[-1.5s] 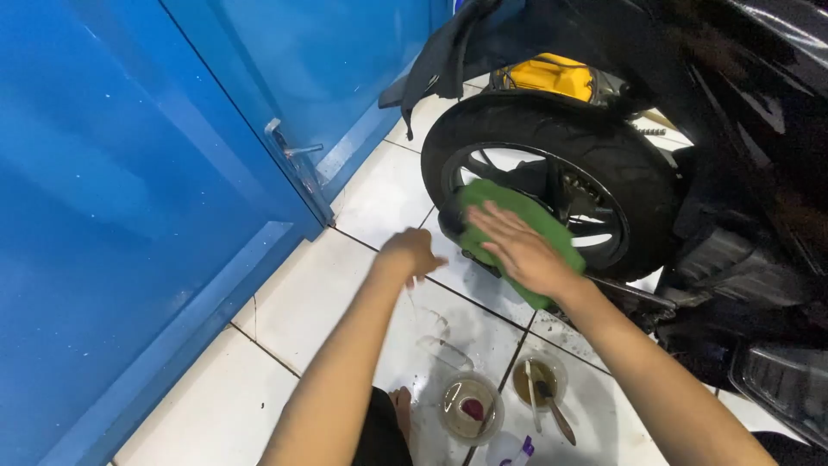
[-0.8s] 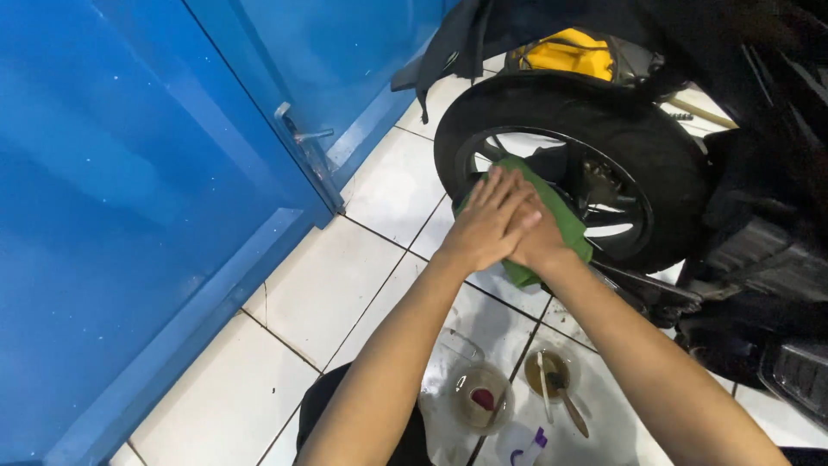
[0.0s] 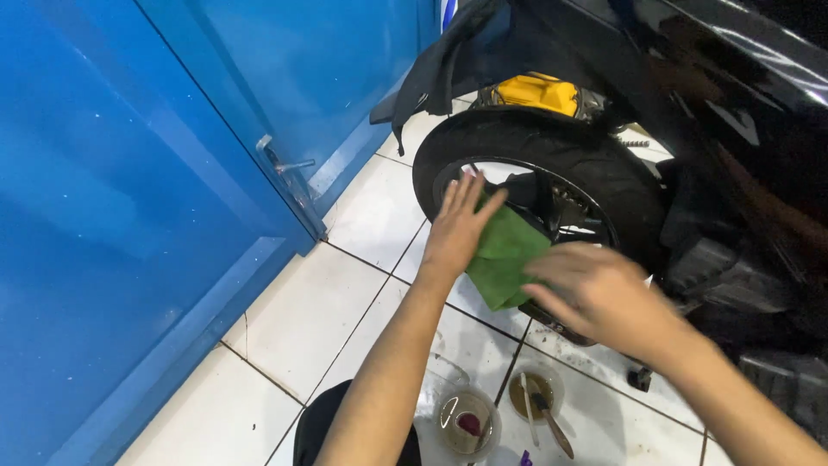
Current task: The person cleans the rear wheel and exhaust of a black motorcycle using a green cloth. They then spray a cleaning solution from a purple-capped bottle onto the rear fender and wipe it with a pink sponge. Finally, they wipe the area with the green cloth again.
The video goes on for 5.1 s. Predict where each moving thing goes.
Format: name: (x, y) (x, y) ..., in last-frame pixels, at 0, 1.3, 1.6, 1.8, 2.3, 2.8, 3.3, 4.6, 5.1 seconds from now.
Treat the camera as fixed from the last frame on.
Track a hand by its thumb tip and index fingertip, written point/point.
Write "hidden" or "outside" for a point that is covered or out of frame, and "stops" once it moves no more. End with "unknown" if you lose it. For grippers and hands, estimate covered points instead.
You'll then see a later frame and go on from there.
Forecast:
green cloth: (507, 256) (488, 304) (472, 287) (506, 311) (582, 353) (557, 214) (575, 296) (547, 277) (550, 287)
left hand: (475, 231)/(502, 198) (502, 304)/(474, 292) (490, 291)/(463, 285) (504, 316)/(479, 314) (552, 329)/(529, 322) (542, 276)/(542, 243) (574, 337)/(587, 322) (505, 280)/(520, 254) (480, 283)/(477, 257)

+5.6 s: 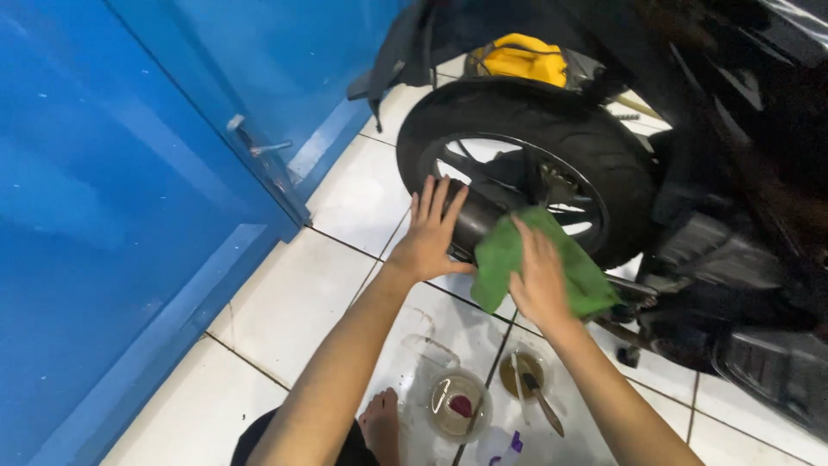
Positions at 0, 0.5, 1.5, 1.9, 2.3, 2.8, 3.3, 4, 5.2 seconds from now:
green cloth: (537, 263) (526, 255) (534, 277) (534, 290) (525, 264) (522, 271) (529, 281) (527, 286) (558, 335)
left hand: (476, 275)/(465, 189) (472, 275)/(460, 183) (472, 272)/(444, 181) (475, 272)/(444, 182) (460, 265)/(490, 210) (468, 264)/(492, 218) (471, 265)/(490, 218) (474, 264)/(492, 219) (475, 266)/(487, 209)
right hand: (513, 275)/(509, 222) (496, 257)/(488, 206) (519, 296)/(505, 247) (532, 314)/(504, 263) (496, 278)/(487, 225) (503, 294)/(493, 244) (508, 306)/(497, 255) (510, 292)/(512, 246) (553, 333)/(581, 310)

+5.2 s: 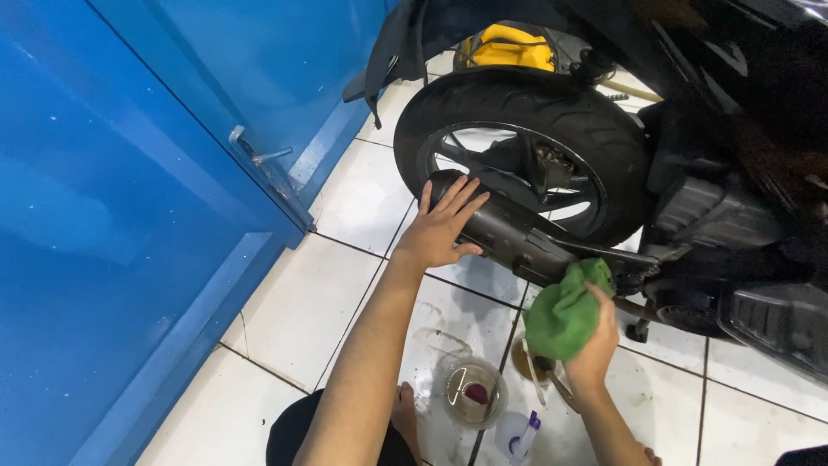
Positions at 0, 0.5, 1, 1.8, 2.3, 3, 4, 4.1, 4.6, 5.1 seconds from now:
green cloth: (567, 311) (504, 284) (497, 301) (541, 314) (617, 331) (628, 364) (702, 436) (714, 439) (773, 451) (802, 457)
left hand: (480, 250)/(488, 194) (481, 251)/(488, 195) (486, 250)/(491, 196) (593, 294)/(559, 269) (621, 285)/(596, 284) (627, 347)/(644, 274) (759, 385)/(675, 352) (753, 394)/(673, 360) (733, 447)/(734, 389) (501, 441)/(511, 384)
right hand: (562, 310)/(587, 285) (503, 280)/(520, 270) (501, 295)/(488, 284) (603, 300)/(563, 273) (776, 347)/(660, 277) (746, 386)/(751, 359) outside outside (780, 446)/(809, 445) outside/(549, 411)

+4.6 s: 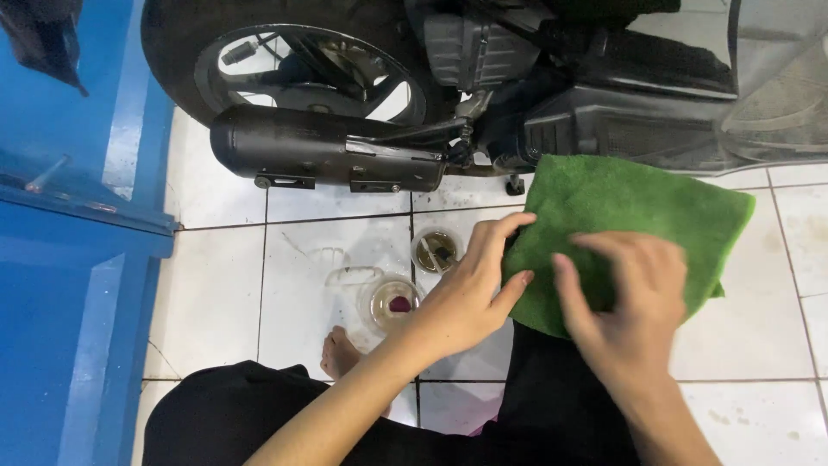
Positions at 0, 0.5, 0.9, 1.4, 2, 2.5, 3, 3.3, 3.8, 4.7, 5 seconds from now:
green cloth: (624, 241) (647, 235) stops
purple-capped spray bottle: (431, 329) (431, 329) (432, 320) (442, 328) (429, 268) (488, 238) (516, 240) (527, 241) (518, 239) (528, 248) (475, 231)
left hand: (529, 274)/(527, 220) (401, 345)/(393, 293) (412, 319)/(402, 303) (440, 357)/(436, 298) (456, 271)/(453, 224) (507, 304)/(472, 201) (526, 311)/(502, 207) (531, 311)/(514, 216) (519, 310)/(504, 218) (523, 317)/(514, 231) (511, 292)/(473, 188)
right hand: (566, 254)/(582, 243) (420, 358)/(417, 305) (415, 329)/(428, 305) (434, 344)/(434, 304) (365, 346)/(394, 188) (465, 175)/(467, 187) (519, 157)/(516, 176) (538, 153)/(536, 191) (526, 154)/(531, 191) (544, 162)/(545, 202) (440, 156)/(464, 189)

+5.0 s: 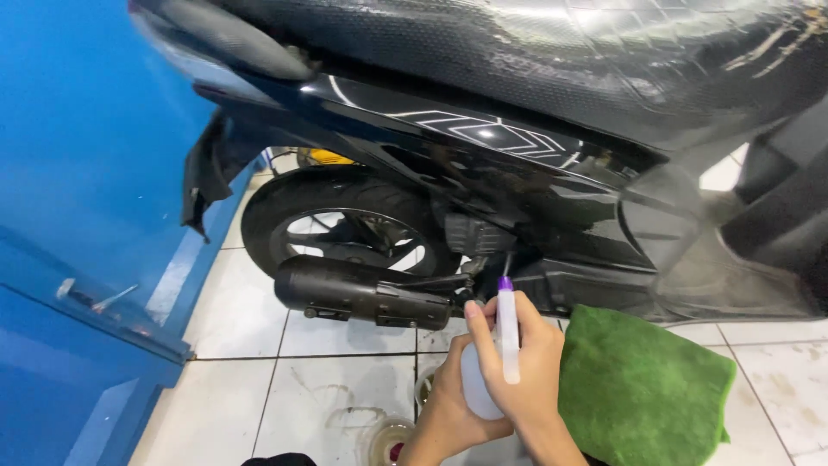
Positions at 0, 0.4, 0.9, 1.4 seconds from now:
purple-capped spray bottle: (492, 365) (450, 361) (491, 375) (459, 365)
left hand: (523, 418)/(487, 333) (506, 404)/(458, 323) (505, 411)/(457, 326) (505, 404)/(456, 314)
right hand: (471, 308)/(486, 331) (410, 317)/(427, 335) (475, 312)/(492, 342) (421, 317)/(446, 344)

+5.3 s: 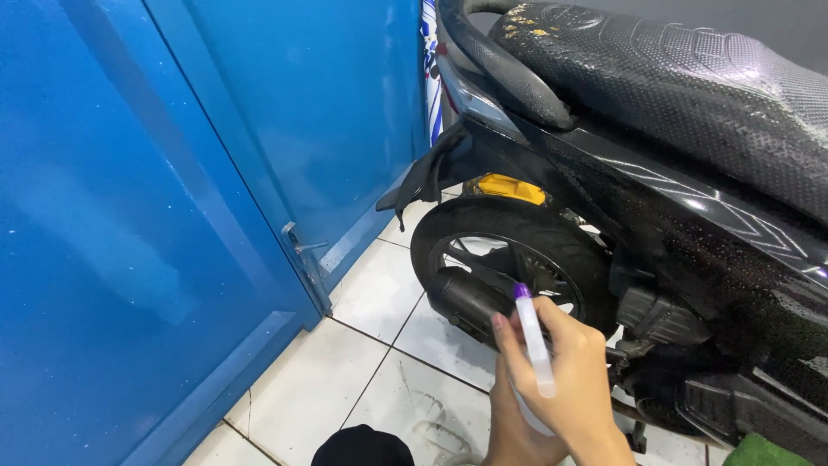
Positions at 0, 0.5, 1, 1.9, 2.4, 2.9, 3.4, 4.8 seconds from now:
purple-capped spray bottle: (534, 369) (503, 352) (532, 357) (570, 459) outside outside outside outside
pink sponge: outside outside outside outside outside outside outside (496, 464)
right hand: (497, 321)/(517, 342) (462, 314)/(475, 324) (495, 315)/(509, 320) (545, 436)/(562, 422) (522, 465)/(546, 461) outside outside outside

